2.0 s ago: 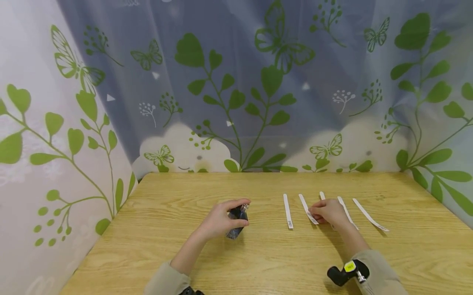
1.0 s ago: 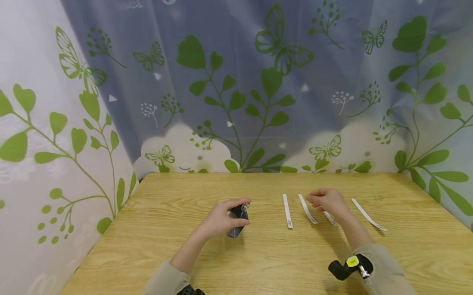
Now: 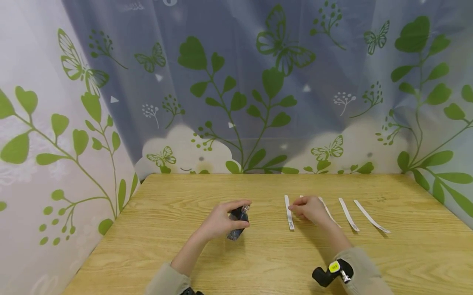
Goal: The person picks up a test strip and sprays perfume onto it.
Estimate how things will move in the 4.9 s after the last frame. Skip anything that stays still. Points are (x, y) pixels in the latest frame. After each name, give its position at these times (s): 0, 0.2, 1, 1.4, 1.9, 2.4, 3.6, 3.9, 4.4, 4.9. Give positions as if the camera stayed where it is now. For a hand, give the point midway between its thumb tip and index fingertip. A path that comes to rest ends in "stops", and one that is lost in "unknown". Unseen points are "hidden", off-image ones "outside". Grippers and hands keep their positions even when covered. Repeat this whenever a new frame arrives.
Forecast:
white paper test strip: (289, 213) (289, 213) (289, 213) (287, 213) (279, 212) (277, 214) (285, 203) (285, 205) (281, 209) (276, 217)
right hand: (288, 203) (288, 205) (287, 212) (286, 213) (286, 214) (287, 215) (285, 203) (284, 205) (281, 211) (276, 217)

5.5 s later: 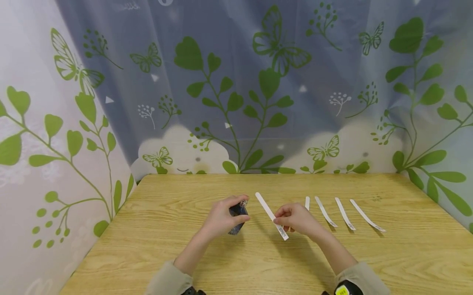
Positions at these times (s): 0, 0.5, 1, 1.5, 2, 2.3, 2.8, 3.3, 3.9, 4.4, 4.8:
dark perfume bottle: (238, 217) (241, 219) (240, 220) (241, 223) (240, 221) (240, 221) (241, 220) (241, 220) (237, 218) (233, 215) (224, 210)
white paper test strip: (271, 216) (273, 216) (273, 215) (273, 216) (272, 215) (273, 215) (273, 215) (273, 214) (274, 213) (278, 208) (281, 206)
left hand: (249, 204) (253, 206) (253, 206) (254, 209) (253, 207) (253, 207) (253, 206) (252, 207) (248, 203) (243, 199) (233, 194)
right hand: (272, 217) (273, 217) (273, 216) (273, 216) (272, 217) (273, 216) (273, 216) (273, 215) (274, 214) (277, 210) (280, 207)

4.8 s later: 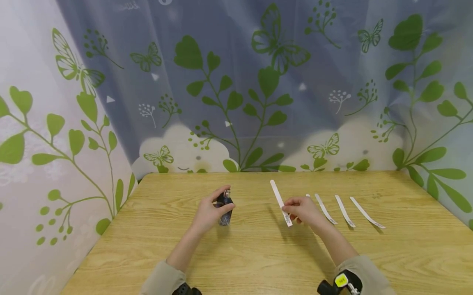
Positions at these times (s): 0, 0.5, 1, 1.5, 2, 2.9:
dark perfume bottle: (225, 208) (217, 205) (213, 206) (206, 209) (204, 210) hidden
left hand: (233, 192) (218, 187) (215, 193) (209, 196) (210, 197) unknown

